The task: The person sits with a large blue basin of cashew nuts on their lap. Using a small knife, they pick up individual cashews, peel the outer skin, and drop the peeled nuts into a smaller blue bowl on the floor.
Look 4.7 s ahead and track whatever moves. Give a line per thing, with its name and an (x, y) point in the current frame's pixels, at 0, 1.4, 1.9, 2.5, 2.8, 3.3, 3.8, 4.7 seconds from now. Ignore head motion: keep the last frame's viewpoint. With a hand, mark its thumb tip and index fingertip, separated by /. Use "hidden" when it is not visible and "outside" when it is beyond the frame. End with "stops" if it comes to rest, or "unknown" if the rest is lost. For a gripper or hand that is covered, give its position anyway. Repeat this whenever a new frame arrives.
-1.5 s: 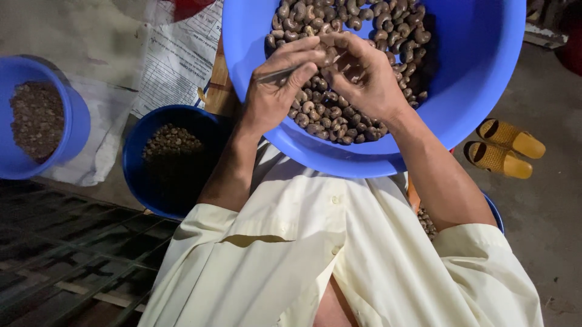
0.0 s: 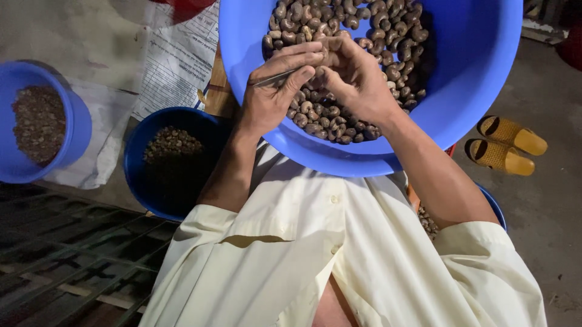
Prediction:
small dark knife: (277, 77) (269, 72) (269, 74) (264, 68) (270, 69) (276, 68) stops
brown cashew nut: (326, 57) (323, 53) (323, 54) (359, 46) (554, 107) hidden hidden hidden
left hand: (309, 69)/(320, 57) (302, 64)/(315, 51) (302, 64)/(315, 53) (294, 61)/(306, 48) (302, 58)/(312, 53) (308, 63)/(316, 52) (301, 62)/(312, 51) (298, 64)/(308, 54)
right hand: (319, 69)/(315, 54) (321, 64)/(325, 48) (322, 66)/(325, 49) (364, 54)/(369, 40) (557, 119)/(550, 114) (451, 198)/(453, 203) (513, 77)/(516, 65) (319, 81)/(322, 58)

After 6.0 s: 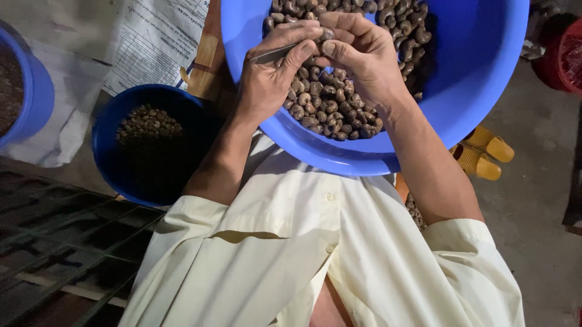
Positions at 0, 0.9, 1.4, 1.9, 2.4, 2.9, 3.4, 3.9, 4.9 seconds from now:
right hand: (326, 46)/(323, 19) (311, 53)/(310, 27) (314, 53)/(320, 27) (312, 53)/(331, 41) (314, 49)/(332, 39) (316, 49)/(329, 42) (311, 50)/(315, 32) (311, 50)/(315, 28) (313, 49)/(318, 39)

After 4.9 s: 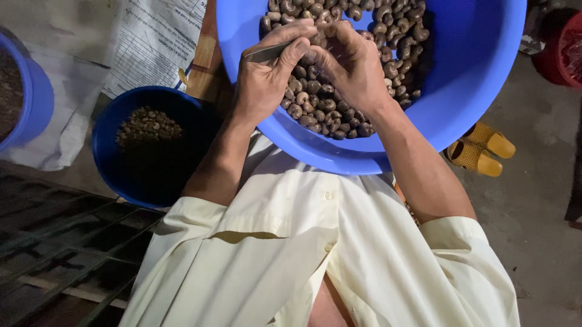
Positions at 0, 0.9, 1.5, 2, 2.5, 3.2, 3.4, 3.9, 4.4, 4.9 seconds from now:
brown cashew nut: (316, 41) (317, 42) (316, 43) (317, 45) (317, 43) (317, 41) (320, 43) (324, 42) (328, 33) (325, 34)
right hand: (309, 48)/(314, 38) (307, 51)/(312, 44) (308, 51)/(316, 44) (309, 54)/(315, 40) (311, 52)/(319, 45) (314, 51)/(312, 28) (311, 53)/(316, 26) (310, 54)/(318, 26) (316, 46)/(329, 26) (313, 50)/(327, 28)

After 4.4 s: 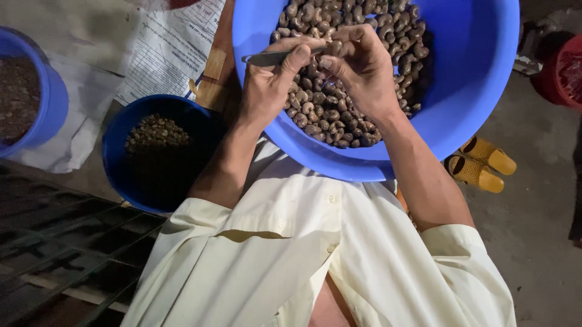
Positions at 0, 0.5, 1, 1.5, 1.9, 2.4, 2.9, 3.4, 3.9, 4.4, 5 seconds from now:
small dark knife: (277, 58) (281, 60) (280, 66) (286, 69) (300, 68) (300, 65) (292, 65) (285, 64) (281, 57) (286, 64) (281, 63)
left hand: (306, 50)/(319, 44) (306, 51)/(319, 39) (311, 56)/(320, 46) (312, 56)/(321, 46) (328, 62)/(336, 58) (329, 63)/(336, 57) (318, 61)/(326, 58) (314, 58)/(322, 61) (309, 50)/(317, 42) (317, 57)/(328, 50) (314, 56)/(325, 47)
right hand: (322, 60)/(335, 42) (320, 63)/(333, 44) (321, 57)/(341, 54) (329, 58)/(335, 38) (486, 105)/(491, 98) (437, 217)/(436, 220) (523, 85)/(535, 72) (348, 62)/(351, 50) (326, 55)/(326, 41) (327, 56)/(324, 37) (323, 59)/(317, 31)

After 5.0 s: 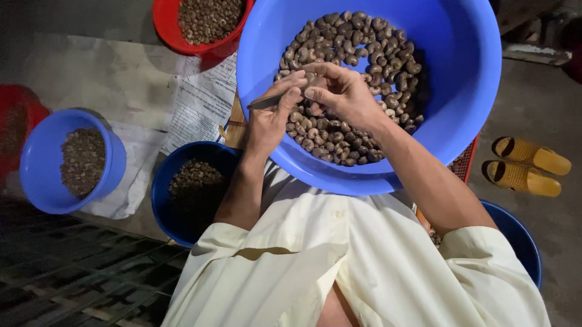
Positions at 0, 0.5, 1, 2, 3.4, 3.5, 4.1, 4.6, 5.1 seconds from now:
large blue plastic basin of cashews: (367, 79) (367, 79) (367, 79) (367, 79) (367, 79) (367, 79) (388, 71) (383, 79) (378, 79)
small dark knife: (270, 102) (267, 100) (268, 100) (267, 96) (261, 95) (256, 94) (252, 81) (249, 80) (234, 86)
left hand: (296, 91)/(306, 82) (290, 87)/(302, 78) (294, 91)/(304, 83) (286, 82)/(296, 72) (278, 79)/(280, 68) (277, 79)/(276, 68) (271, 69)/(268, 62) (266, 65)/(272, 66) (247, 70)/(252, 69)
right hand: (306, 92)/(300, 70) (302, 96)/(311, 82) (303, 95)/(322, 87) (310, 84)/(316, 85) (487, 216)/(483, 222) (481, 224)/(483, 227) (533, 141)/(514, 124) (488, 123)/(515, 102) (479, 124)/(517, 98)

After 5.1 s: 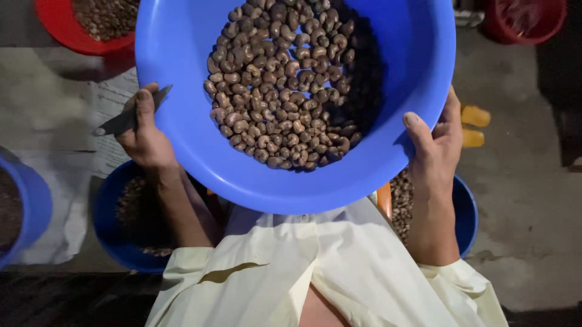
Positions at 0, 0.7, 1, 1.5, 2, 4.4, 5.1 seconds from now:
large blue plastic basin of cashews: (295, 80) (281, 74) (277, 70) (262, 82) (287, 89) (286, 77) (285, 74)
small dark knife: (131, 114) (134, 109) (134, 108) (142, 139) (175, 136) hidden hidden
left hand: (142, 92)/(150, 88) (140, 91)/(149, 87) (140, 92)/(150, 87) (150, 125)/(156, 118) (186, 120)/(190, 119) (241, 111)/(244, 103) (247, 116)/(248, 109)
right hand: (409, 114)/(442, 79) (412, 112)/(445, 70) (411, 113)/(439, 74) (374, 107)/(393, 75) (377, 104)/(391, 80) outside (352, 17)/outside

